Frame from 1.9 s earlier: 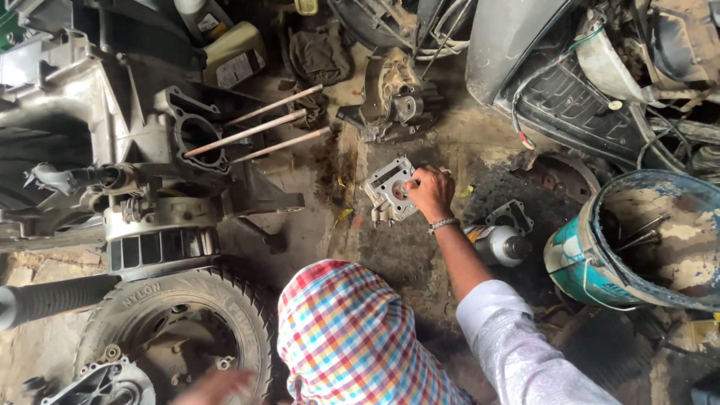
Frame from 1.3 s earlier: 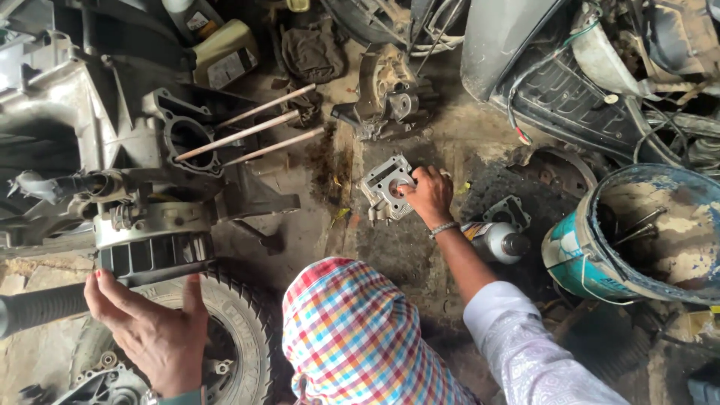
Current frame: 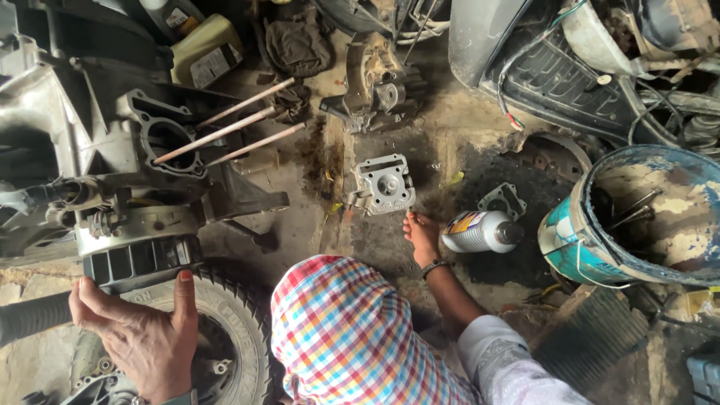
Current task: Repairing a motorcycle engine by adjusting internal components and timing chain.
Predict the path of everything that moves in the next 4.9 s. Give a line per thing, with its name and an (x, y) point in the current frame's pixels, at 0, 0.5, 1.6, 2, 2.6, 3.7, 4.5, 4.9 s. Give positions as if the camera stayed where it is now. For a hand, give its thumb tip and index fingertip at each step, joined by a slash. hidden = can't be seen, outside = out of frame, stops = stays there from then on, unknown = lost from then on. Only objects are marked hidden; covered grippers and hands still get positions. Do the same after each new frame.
flywheel with black cooling fan: (138, 247) (139, 255) (156, 244) (145, 248) (142, 242) (136, 244) (138, 233) (148, 241)
metal timing chain: hidden hidden hidden hidden (237, 127) (225, 102) (165, 88) (219, 95)
left hand: (186, 279)/(78, 286) (188, 279)/(82, 287) (122, 288)/(141, 270) (98, 286)/(118, 267) (192, 266)/(178, 241) (216, 258)/(170, 243) (217, 255)/(173, 238) (204, 264)/(176, 241)
right hand: (410, 214)/(407, 215) (408, 219)/(403, 224) (345, 154)/(341, 148) (274, 132)/(276, 136) (256, 139)/(246, 126) (259, 80)/(261, 79) (177, 61)/(184, 69) (243, 87)/(254, 78)

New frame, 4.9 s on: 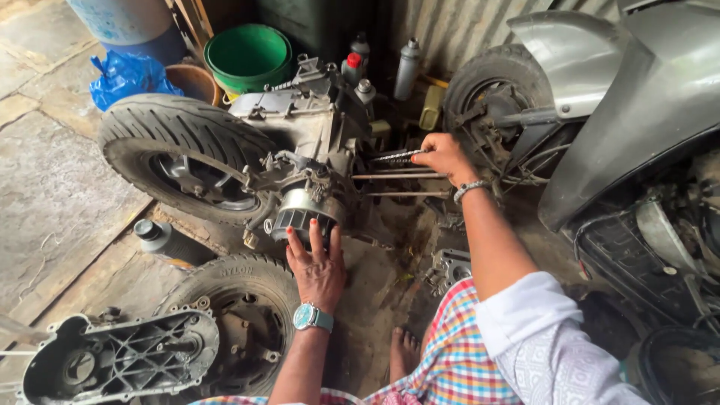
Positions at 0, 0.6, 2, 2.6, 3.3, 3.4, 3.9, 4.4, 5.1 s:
metal timing chain: (396, 158) (400, 156) (391, 157) (396, 157) (382, 168) (382, 167) (391, 155) (392, 150) (392, 158)
left hand: (335, 252)/(334, 227) (292, 224)/(261, 223) (333, 241)/(286, 211) (300, 232)/(253, 218) (260, 229)/(304, 235) (266, 242)/(305, 250) (341, 249)/(299, 219) (312, 225)/(256, 220) (318, 230)/(262, 215)
right hand: (414, 160)/(423, 158) (433, 149)/(438, 150) (410, 150)/(406, 148) (422, 144)/(419, 145) (398, 162)/(395, 155) (395, 162)/(393, 155) (412, 137)/(417, 139) (419, 129)/(415, 121) (419, 156)/(420, 154)

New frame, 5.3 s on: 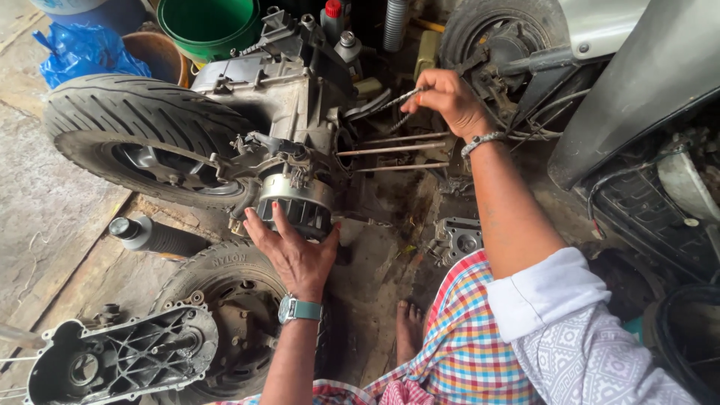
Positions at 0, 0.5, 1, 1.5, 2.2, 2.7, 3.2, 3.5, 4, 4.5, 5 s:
metal timing chain: (389, 114) (395, 121) (395, 113) (387, 118) (388, 120) (386, 133) (370, 132) (369, 132) (378, 124) (376, 115) (379, 117)
left hand: (340, 229)/(272, 204) (281, 207)/(255, 218) (320, 220)/(249, 204) (300, 210)/(238, 210) (281, 205)/(233, 214) (312, 213)/(245, 203) (313, 212)/(247, 204) (312, 213)/(246, 204) (312, 214)/(247, 205) (323, 223)/(249, 203) (321, 222)/(249, 204)
right hand: (415, 98)/(417, 103) (430, 99)/(424, 105) (433, 80)/(422, 84) (426, 94)/(417, 81) (415, 106)/(413, 96) (397, 114)/(398, 109) (390, 137)/(381, 127) (386, 135)/(386, 130) (392, 112)/(388, 107) (378, 84)/(389, 85) (390, 86)/(388, 101)

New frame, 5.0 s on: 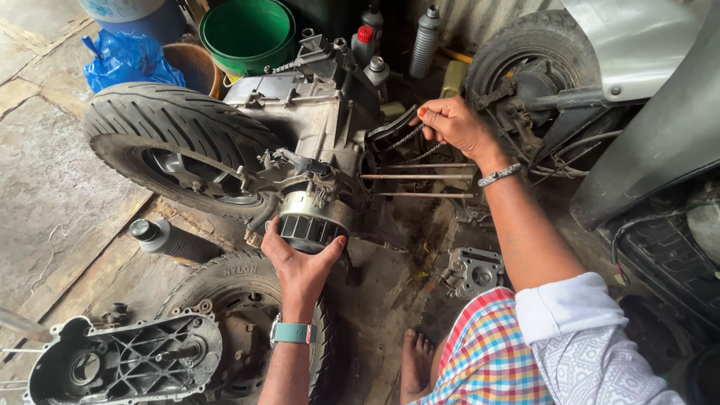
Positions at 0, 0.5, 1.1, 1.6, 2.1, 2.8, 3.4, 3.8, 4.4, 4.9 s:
metal timing chain: (405, 142) (405, 134) (406, 133) (402, 132) (398, 126) (408, 123) (415, 132) (412, 126) (418, 117) (423, 144)
left hand: (340, 240)/(272, 217) (338, 238)/(272, 213) (335, 235)/(267, 212) (334, 234)/(270, 208) (381, 131)/(386, 102) (405, 140)/(400, 114) (380, 130)/(372, 126) (401, 139)/(391, 126) (396, 133)/(385, 119) (379, 131)/(379, 130)
right hand: (419, 113)/(414, 127) (412, 107)/(412, 95) (417, 112)/(420, 107) (414, 116)/(416, 114) (405, 100)/(420, 103) (410, 98)/(422, 101) (424, 126)/(428, 124) (419, 108)/(425, 108) (429, 110)/(432, 108) (433, 110)/(437, 109)

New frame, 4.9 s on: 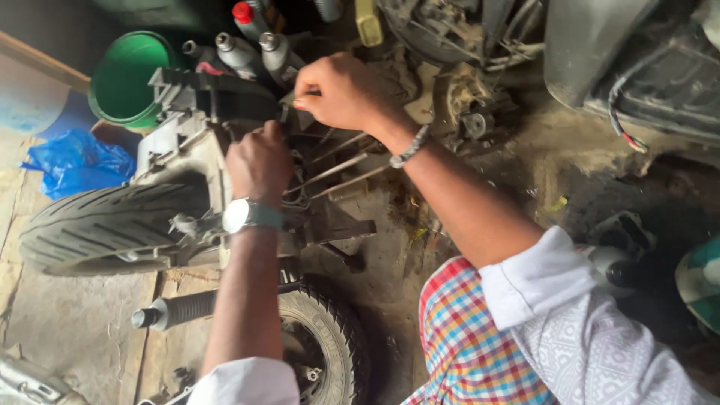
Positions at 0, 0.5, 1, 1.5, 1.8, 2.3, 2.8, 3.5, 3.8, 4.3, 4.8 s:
flywheel with black cooling fan: (257, 260) (257, 260) (257, 260) (257, 260) (257, 260) (257, 260) (257, 260) (261, 265) (262, 262) (265, 263) (220, 307)
metal timing chain: (306, 141) (334, 117) (352, 102) (305, 131) (295, 138) (295, 139) (293, 134) (321, 146) stops
left hand: (275, 138)/(273, 138) (309, 127)/(311, 130) (311, 125)/(313, 122) (276, 140)/(276, 128) (285, 140)/(269, 124) (284, 142)/(273, 131) (289, 137)/(274, 127) (250, 272)/(215, 270) (291, 280)/(217, 289) (272, 279)/(226, 290) outside
right hand: (295, 101)/(299, 97) (332, 90)/(339, 85) (357, 86)/(359, 87) (313, 117)/(314, 109) (283, 113)/(291, 109) (285, 119)/(291, 113) (286, 116)/(293, 111) (347, 134)/(349, 128) (338, 122)/(341, 115) (333, 124)/(343, 122) (340, 124)/(348, 118)

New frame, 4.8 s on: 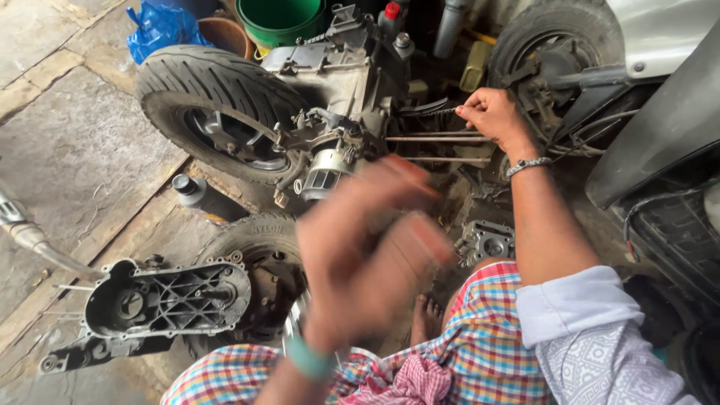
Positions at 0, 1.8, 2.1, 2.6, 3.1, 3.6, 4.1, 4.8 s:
flywheel with black cooling fan: (331, 177) (331, 177) (331, 177) (343, 172) (332, 181) (338, 177) (348, 171) (339, 176)
metal timing chain: (428, 117) (434, 111) (437, 108) (433, 107) (428, 112) (431, 106) (442, 110) (436, 105)
left hand: (436, 234)/(421, 184) outside (173, 222)/(200, 245) (366, 199)/(302, 163) (294, 187)/(323, 197) (295, 187)/(326, 190) (361, 199)/(309, 167) (358, 209)/(364, 190)
right hand: (458, 110)/(464, 110) (466, 107)/(471, 109) (468, 105)/(474, 104) (468, 89)/(466, 97) (458, 107)/(454, 103) (452, 98)/(460, 105) (466, 100)/(471, 98) (468, 90)/(474, 89)

